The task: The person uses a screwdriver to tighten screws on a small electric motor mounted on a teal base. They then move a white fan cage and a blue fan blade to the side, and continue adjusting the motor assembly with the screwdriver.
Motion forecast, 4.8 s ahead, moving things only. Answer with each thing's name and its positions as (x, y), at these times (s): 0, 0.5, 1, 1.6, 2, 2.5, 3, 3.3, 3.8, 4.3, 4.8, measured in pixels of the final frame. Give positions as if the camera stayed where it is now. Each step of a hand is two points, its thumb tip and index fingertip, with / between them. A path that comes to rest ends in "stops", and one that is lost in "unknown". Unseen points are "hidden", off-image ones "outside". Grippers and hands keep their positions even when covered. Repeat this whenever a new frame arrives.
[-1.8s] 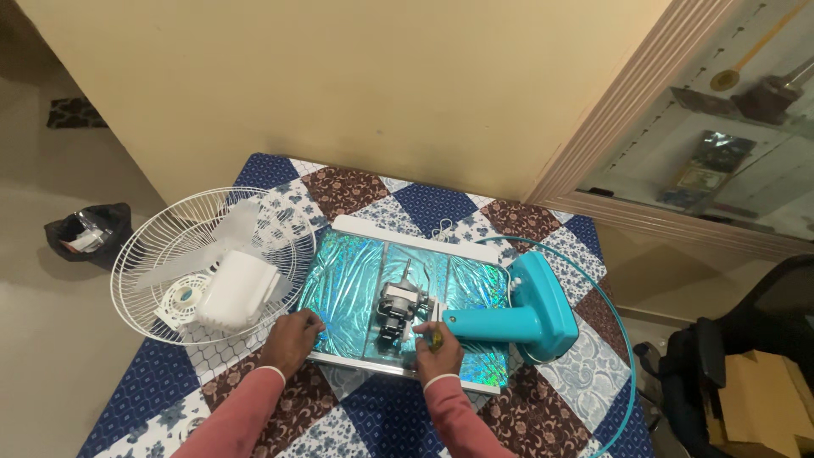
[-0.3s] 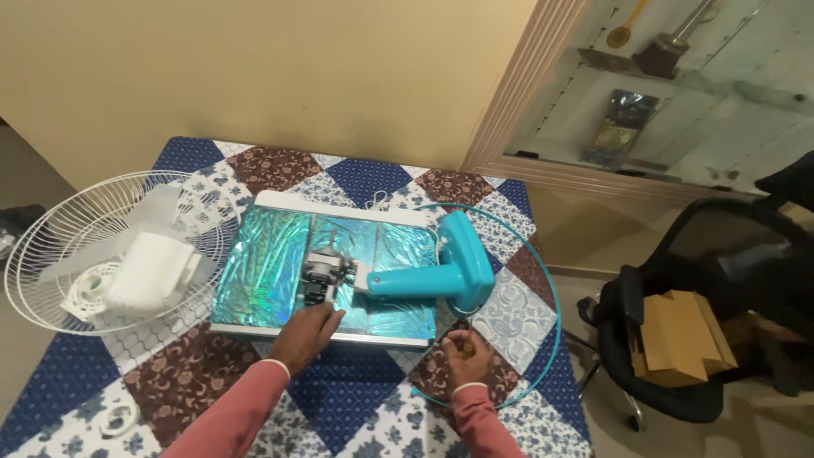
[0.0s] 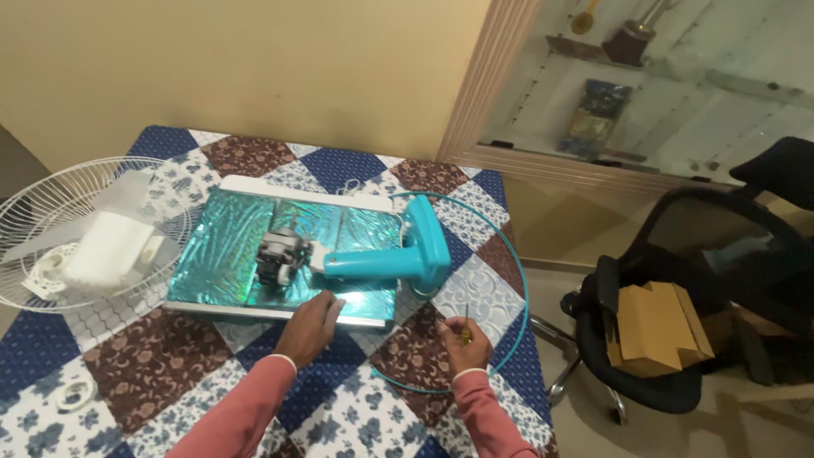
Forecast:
yellow-handled screwdriver: (466, 329) (487, 356) (460, 369) (412, 364) (393, 356) (350, 352) (286, 360) (268, 360) (251, 332) (195, 319) (207, 290)
left hand: (342, 300)/(332, 306) (376, 336)/(363, 341) (396, 371)/(387, 376) (378, 381)/(377, 375) (360, 380)/(356, 373) (312, 378)/(308, 374) (216, 385)/(222, 378) (192, 383)/(201, 376) (159, 352)/(171, 343) (75, 315)/(77, 309) (51, 287)/(56, 291)
right hand: (443, 327)/(449, 326) (466, 354)/(470, 349) (434, 369)/(438, 363) (384, 374)/(379, 368) (365, 368)/(362, 363) (322, 361)/(322, 357) (252, 369)/(255, 362) (229, 372)/(237, 363) (216, 340)/(221, 333) (160, 326)/(168, 319) (179, 289)/(186, 286)

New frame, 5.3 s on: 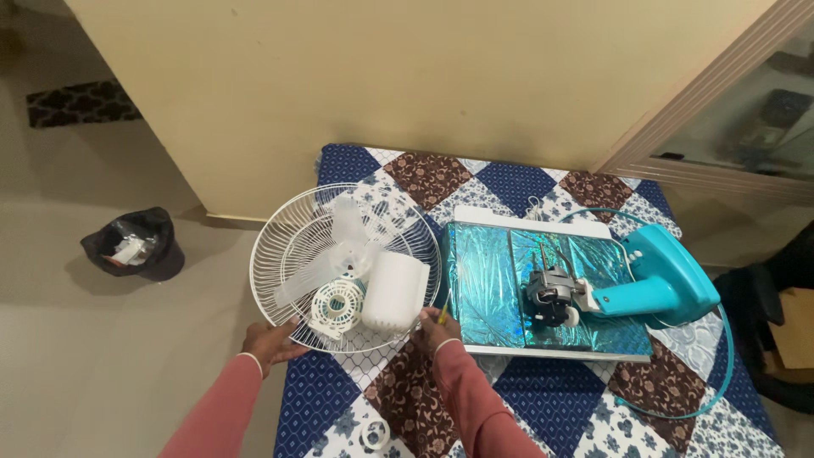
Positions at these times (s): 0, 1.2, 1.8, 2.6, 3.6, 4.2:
yellow-handled screwdriver: (443, 314) (457, 295) (445, 309) (425, 365) hidden hidden
white wire fan cage with blade and covers: (346, 267) (347, 252) (343, 260) (347, 251) (360, 268) (371, 255)
left hand: (296, 321)/(297, 322) (292, 314)/(296, 318) (285, 322)/(289, 329) (287, 317)/(296, 318) (297, 338)/(304, 339) (303, 329)/(307, 328)
right hand: (421, 312)/(421, 310) (434, 291)/(436, 288) (424, 308)/(427, 307) (400, 374)/(402, 370) (447, 344)/(447, 338) (459, 302)/(437, 308)

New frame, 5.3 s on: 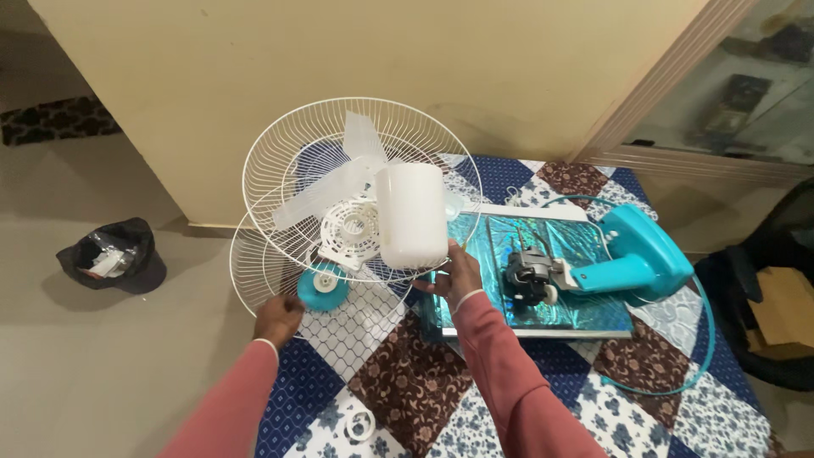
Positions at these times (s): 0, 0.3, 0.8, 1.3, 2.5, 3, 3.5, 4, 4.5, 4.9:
yellow-handled screwdriver: hidden hidden hidden hidden hidden (413, 299) (405, 314) (412, 385) (433, 424) (425, 443)
white wire fan cage with blade and covers: (362, 190) (356, 185) (362, 186) (363, 197) (340, 253) (346, 250) (337, 251) (334, 261) stops
teal disc with white knob: (323, 289) (324, 289) (322, 287) (318, 291) (242, 393) (241, 381) (274, 364) (335, 426) outside (342, 438)
left hand: (300, 308)/(299, 305) (308, 306)/(304, 313) (298, 302)/(296, 307) (295, 303)/(294, 307) (211, 396)/(210, 395) (204, 388)/(204, 387) (236, 364)/(236, 364) (297, 408)/(296, 407) (321, 449)/(320, 444) (308, 431)/(306, 429)
right hand: (450, 239)/(430, 240) (447, 235)/(427, 237) (447, 238)/(427, 241) (445, 244)/(428, 247) (409, 290)/(401, 296) (400, 298)/(398, 301) (383, 310)/(383, 308) (383, 392)/(377, 382) (406, 433)/(399, 416) (400, 448)/(395, 431)

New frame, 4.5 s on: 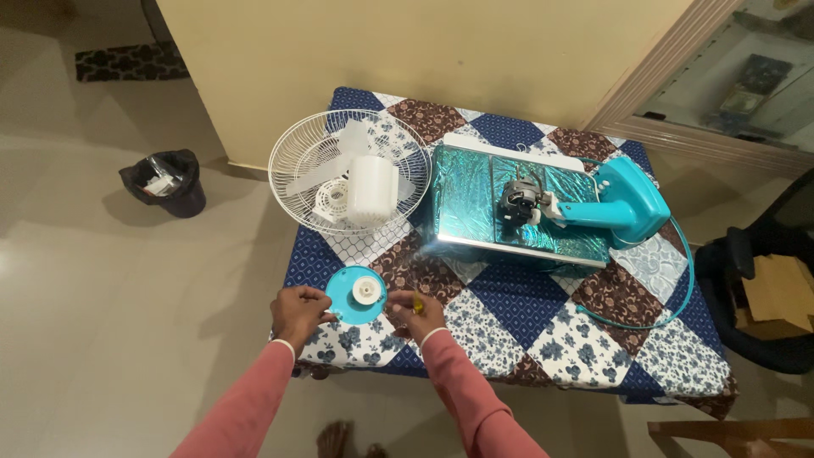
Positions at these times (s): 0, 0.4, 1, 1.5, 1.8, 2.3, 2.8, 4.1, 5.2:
yellow-handled screwdriver: (418, 305) (412, 324) (382, 327) (351, 305) (363, 300) (382, 292) (379, 301) (503, 299) (608, 291)
teal disc with white knob: (356, 295) (345, 288) (343, 287) (354, 288) (354, 292) (352, 289) (352, 291) (339, 294) (339, 294)
white plastic ring nut: (363, 307) (363, 307) (377, 317) (349, 296) (342, 293) (339, 291) (341, 293) (330, 295) (330, 295)
left hand: (329, 301)/(328, 299) (319, 294)/(319, 294) (320, 295)/(320, 294) (325, 292)/(327, 295) (325, 298)/(328, 298) (333, 295)/(328, 288) (335, 295)/(327, 292) (430, 256)/(426, 256) (525, 263)/(517, 261)
right hand: (396, 308)/(392, 297) (392, 325)/(388, 313) (392, 328)/(382, 323) (368, 306)/(355, 301) (383, 290)/(378, 286) (389, 297)/(382, 286) (379, 300)/(374, 297) (490, 298)/(493, 293) (611, 291)/(604, 289)

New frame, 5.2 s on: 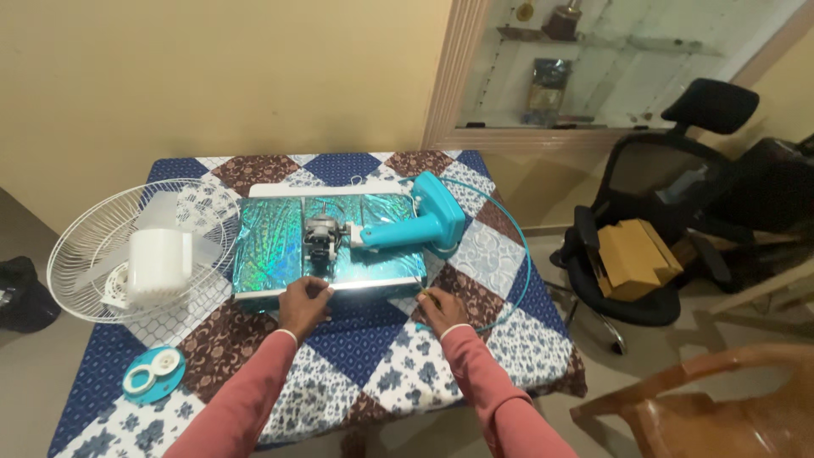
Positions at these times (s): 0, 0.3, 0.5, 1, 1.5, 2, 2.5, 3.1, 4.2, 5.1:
yellow-handled screwdriver: (422, 296) (421, 265) (415, 253) (398, 223) (401, 218) (403, 213) (406, 208) hidden hidden hidden
teal fan base with motor: (396, 232) (396, 232) (396, 232) (401, 223) (405, 228) (413, 218) (408, 220) (396, 200) (404, 222) (405, 221)
left hand: (330, 291)/(326, 290) (331, 267)/(304, 236) (343, 280)/(315, 212) (334, 274)/(341, 214) (336, 264)/(346, 218) (361, 235)/(344, 217) (347, 201)/(335, 223) (326, 182)/(329, 224) (350, 244)/(313, 234) (354, 242)/(318, 232)
right hand: (421, 296)/(422, 295) (422, 264)/(423, 266) (414, 238)/(420, 245) (393, 233)/(404, 229) (404, 256)/(403, 232) (410, 236)/(413, 216) (414, 235)/(411, 216) (394, 223)/(397, 195) (393, 228)/(399, 208) (377, 221)/(392, 225)

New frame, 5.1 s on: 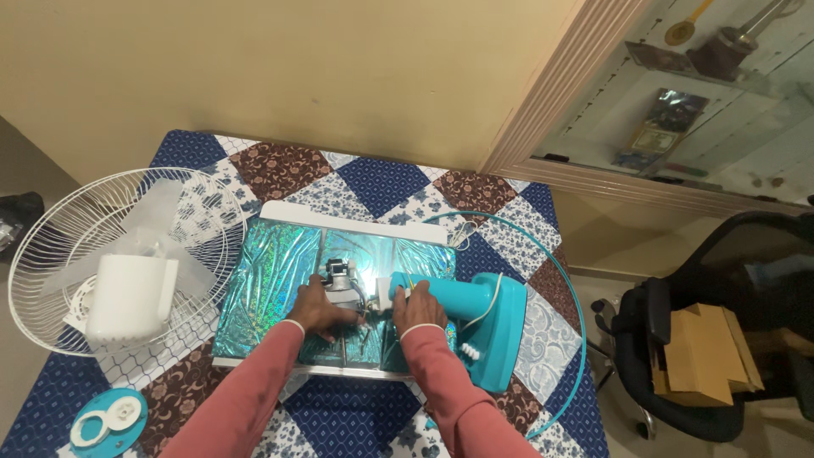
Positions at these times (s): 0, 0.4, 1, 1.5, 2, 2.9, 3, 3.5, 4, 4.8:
yellow-handled screwdriver: hidden hidden (476, 302) (479, 292) (472, 316) (441, 320) (441, 321) (434, 322) (431, 332) (439, 323)
teal fan base with motor: (432, 299) (432, 304) (432, 295) (429, 296) (431, 308) (441, 319) (442, 318) (432, 309) stops
left hand: (361, 319)/(322, 285) (359, 320)/(322, 284) (349, 331)/(329, 275) (346, 335)/(330, 288) (348, 347)/(327, 285) (341, 348)/(317, 292) (342, 347)/(323, 291) (365, 340)/(371, 283) (364, 334)/(375, 290) (363, 337)/(369, 300)
right hand: (398, 289)/(416, 295) (400, 300)/(417, 299) (449, 275)/(447, 306) (441, 276)/(481, 318) (448, 299)/(478, 335) (445, 325)/(447, 321) (442, 327)/(444, 322) (428, 326)/(430, 317) (423, 335)/(428, 326) (429, 323)/(433, 313)

